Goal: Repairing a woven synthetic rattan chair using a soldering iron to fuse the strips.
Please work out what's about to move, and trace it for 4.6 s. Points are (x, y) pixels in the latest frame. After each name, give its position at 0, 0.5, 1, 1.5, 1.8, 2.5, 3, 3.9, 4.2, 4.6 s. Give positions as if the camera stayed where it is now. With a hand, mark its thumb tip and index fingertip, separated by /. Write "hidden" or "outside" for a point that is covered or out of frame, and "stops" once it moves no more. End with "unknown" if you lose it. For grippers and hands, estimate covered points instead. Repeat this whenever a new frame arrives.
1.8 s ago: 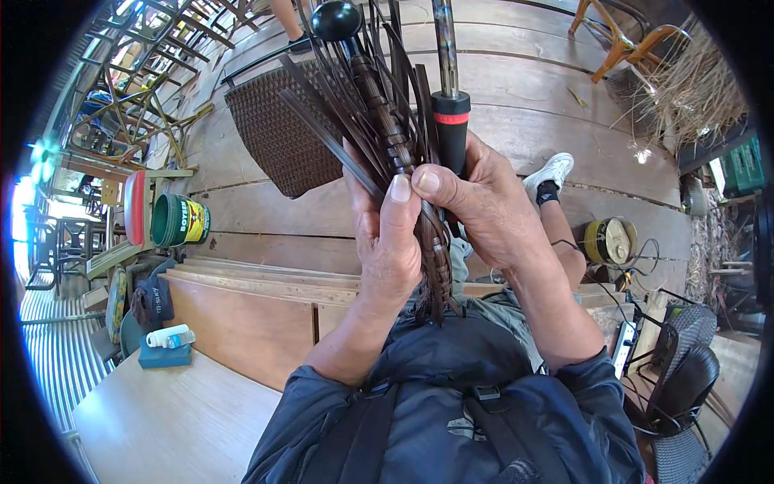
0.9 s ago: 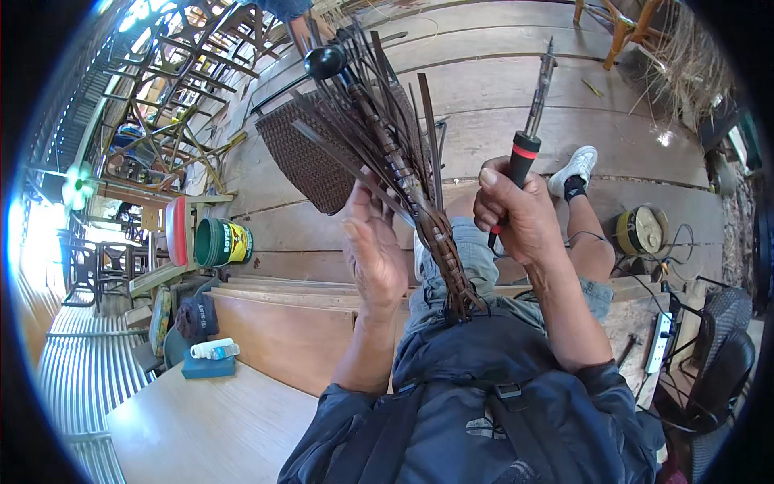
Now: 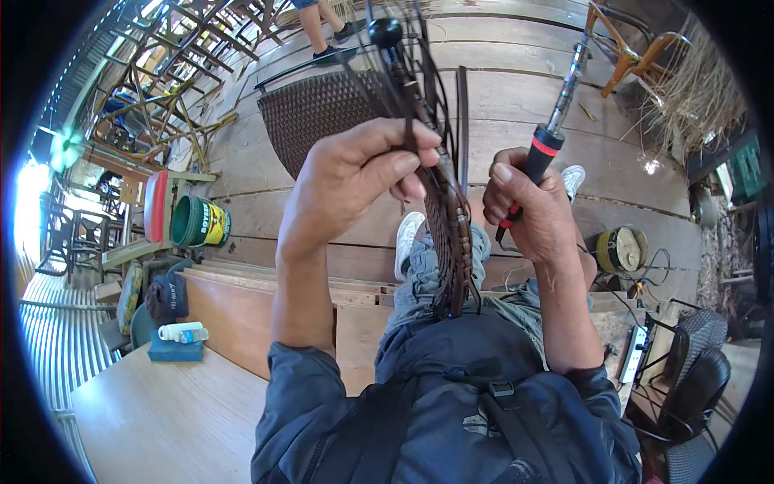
black and red soldering iron: (550, 136) (565, 106) (469, 75) (495, 60) (494, 58) (493, 71) (488, 90) (536, 63) (538, 65) (463, 101)
brown woven rattan chair: (417, 157) (376, 134) (384, 150) (383, 157) (383, 156) (384, 158) (381, 153) (389, 197) (423, 177) (425, 139)
left hand: (411, 154)/(423, 129) (390, 165)/(399, 158) (457, 212)/(463, 201) (500, 244)/(457, 197) (509, 257)/(469, 209) (507, 255)/(478, 212) (496, 250)/(477, 207) (463, 147)/(451, 114) (437, 146)/(434, 129) (415, 158)/(413, 141)
right hand: (495, 166)/(497, 177) (501, 152)/(509, 149) (460, 127)/(488, 113) (473, 112)/(497, 120) (473, 119)/(485, 116) (456, 127)/(485, 117) (458, 140)/(469, 125) (475, 108)/(475, 96) (463, 107)/(467, 81) (423, 148)/(418, 135)

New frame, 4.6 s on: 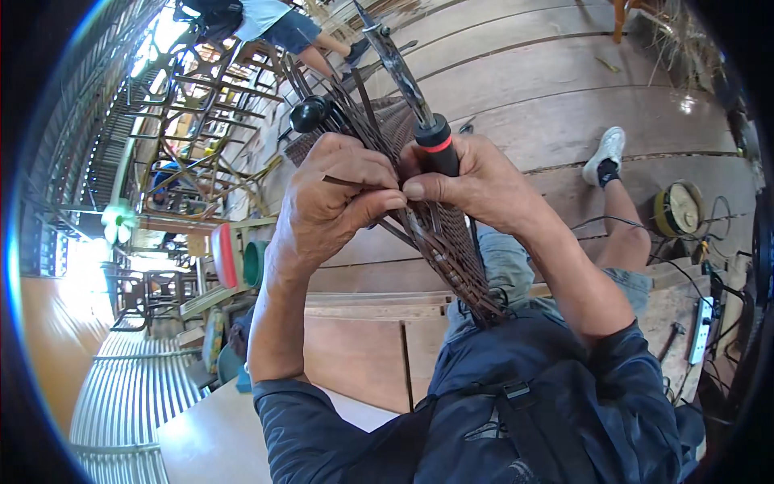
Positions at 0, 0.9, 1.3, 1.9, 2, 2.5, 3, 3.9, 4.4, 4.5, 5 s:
black and red soldering iron: (431, 129) (438, 142) (529, 124) (548, 178) (545, 177) (533, 175) (536, 179) (533, 164) (518, 161) (503, 164) (514, 161)
brown woven rattan chair: (405, 181) (412, 152) (422, 186) (421, 183) (420, 187) (419, 187) (418, 189) (423, 185) (421, 187) (411, 193) (420, 188)
left hand: (400, 203)/(392, 188) (401, 187)/(393, 165) (413, 172)/(401, 158) (418, 168)/(402, 151) (420, 168)/(403, 151) (420, 170)/(409, 148) (418, 170)/(410, 147) (425, 164)/(414, 144) (423, 168)/(410, 148) (413, 174)/(400, 155) (422, 168)/(408, 148)
right hand: (404, 191)/(401, 177) (411, 182)/(417, 189) (491, 164)/(489, 155) (584, 201)/(574, 161) (581, 198)/(570, 157) (572, 189)/(559, 157) (580, 191)/(566, 159) (615, 185)/(580, 124) (589, 164)/(545, 111) (574, 165)/(529, 117) (590, 157)/(545, 112)

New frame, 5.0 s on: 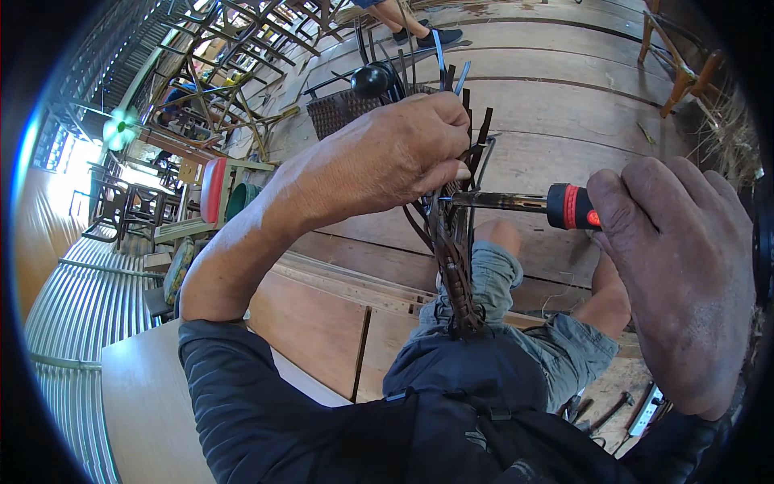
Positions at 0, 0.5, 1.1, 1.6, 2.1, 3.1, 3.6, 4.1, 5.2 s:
black and red soldering iron: (556, 206) (546, 200) (543, 193) (551, 210) (559, 210) (628, 212) (507, 140) (481, 137) (481, 130)
brown woven rattan chair: (447, 194) (443, 192) (441, 191) (445, 194) (446, 193) (421, 193) (444, 186) (438, 195) (436, 144)
left hand: (455, 174)/(449, 149) (452, 175)/(442, 151) (451, 177)/(442, 150) (454, 175)/(450, 145) (456, 175)/(449, 148) (460, 175)/(445, 157) (451, 172)/(459, 147) (451, 174)/(461, 154) (433, 250)/(429, 209)
right hand: (624, 229)/(606, 175) (622, 240)/(599, 182) (620, 229)/(601, 169) (605, 236)/(600, 170) (612, 252)/(617, 206) (657, 259)/(673, 201) (469, 192)/(479, 172) (436, 189)/(446, 159) (461, 156)/(459, 157)

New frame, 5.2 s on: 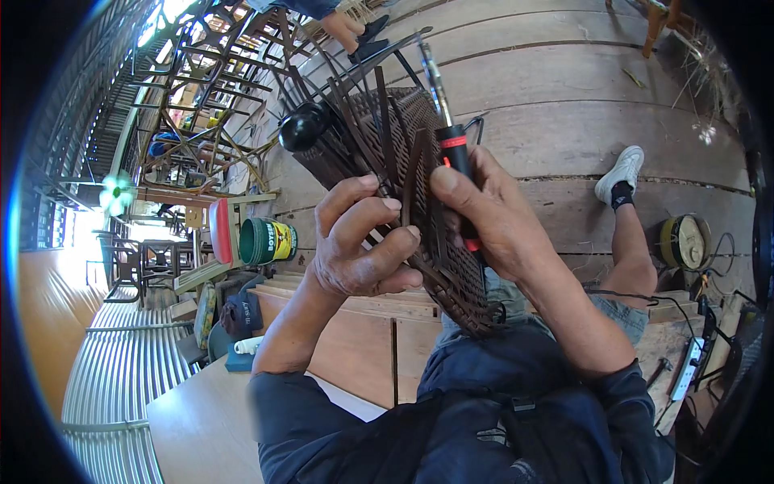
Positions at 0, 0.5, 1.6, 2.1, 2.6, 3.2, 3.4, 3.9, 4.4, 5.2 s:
black and red soldering iron: (451, 134) (579, 158) (579, 204) (587, 211) (609, 235) (597, 232) (588, 246) (581, 261) (516, 229) (412, 139)
brown woven rattan chair: (405, 163) (415, 177) (417, 180) (425, 183) (421, 181) (419, 182) (420, 181) (422, 184) (440, 193) (467, 184)
left hand: (427, 275)/(413, 237) (425, 301)/(410, 233) (417, 291)/(408, 225) (411, 292)/(405, 222) (409, 308)/(408, 221) (401, 303)/(397, 205) (349, 191)/(349, 171) (402, 191)/(383, 167) (392, 182)/(378, 153) (320, 245)/(310, 203)
right hand: (432, 175)/(437, 167) (557, 179)/(548, 171) (552, 228)/(553, 222) (562, 235)/(558, 225) (589, 265)/(587, 248) (577, 264)/(575, 245) (578, 282)/(585, 244) (582, 297)/(588, 264) (499, 281)/(498, 263) (414, 197)/(418, 184)

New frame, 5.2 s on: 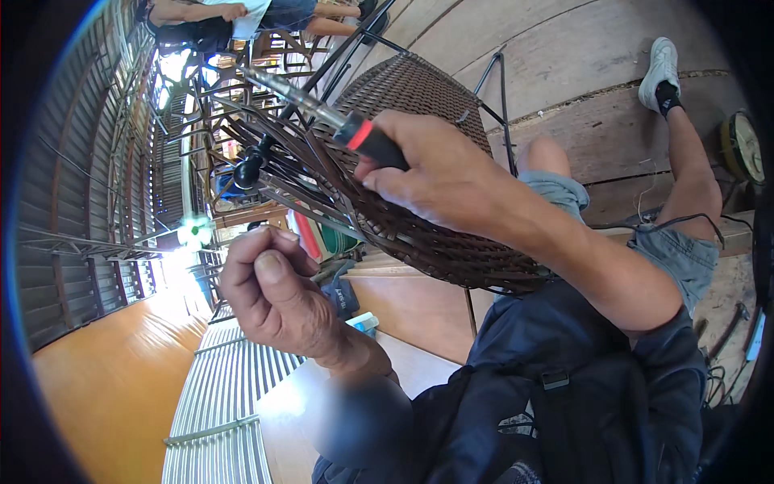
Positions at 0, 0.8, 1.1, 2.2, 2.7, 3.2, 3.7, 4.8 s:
black and red soldering iron: (351, 129) (276, 166) (440, 69) (584, 96) (581, 97) (584, 97) (515, 169) (529, 239)
brown woven rattan chair: (405, 151) (420, 143) (419, 164) (413, 137) (400, 140) (397, 140) (413, 156) (402, 169)
left hand: (260, 257)/(254, 230) (336, 232)/(326, 198) (318, 248)/(338, 216) (290, 231)/(313, 227) (292, 227)/(321, 234) (294, 218)/(306, 192) (289, 219)/(311, 203) (314, 207)/(343, 213)
right hand: (372, 179)/(377, 164) (324, 219)/(327, 191) (429, 129)/(433, 115) (570, 104)/(570, 106) (569, 107)/(572, 110) (572, 106)/(575, 110) (507, 202)/(509, 205) (516, 272)/(525, 275)

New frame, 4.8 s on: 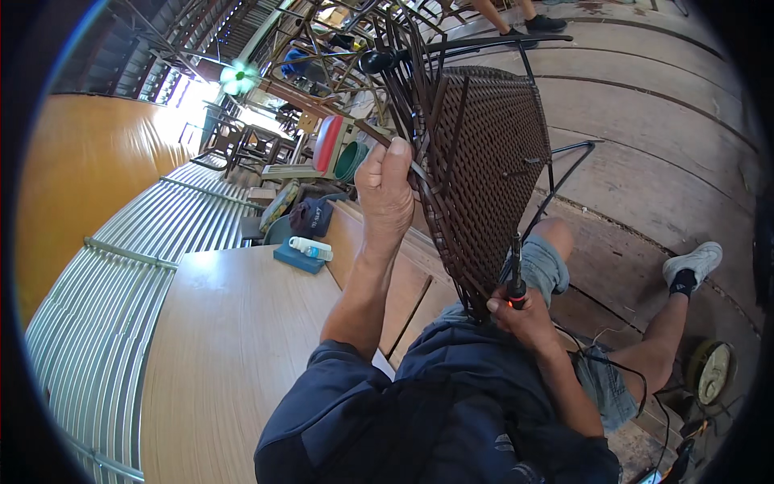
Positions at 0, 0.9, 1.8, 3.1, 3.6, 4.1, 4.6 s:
black and red soldering iron: (515, 286) (523, 285) (440, 122) (593, 191) (561, 125) (528, 114) (537, 114)
brown woven rattan chair: (478, 163) (486, 160) (491, 160) (442, 132) (435, 129) stops
left hand: (402, 135)/(417, 157) (406, 141)/(418, 145) (382, 145)/(401, 137) (462, 152)/(458, 152) stops
right hand: (489, 301)/(492, 308) (496, 302)/(500, 306) (432, 154)/(428, 142) (551, 218)/(573, 222) (604, 129)/(532, 63) (554, 95)/(497, 58) (568, 98)/(504, 60)

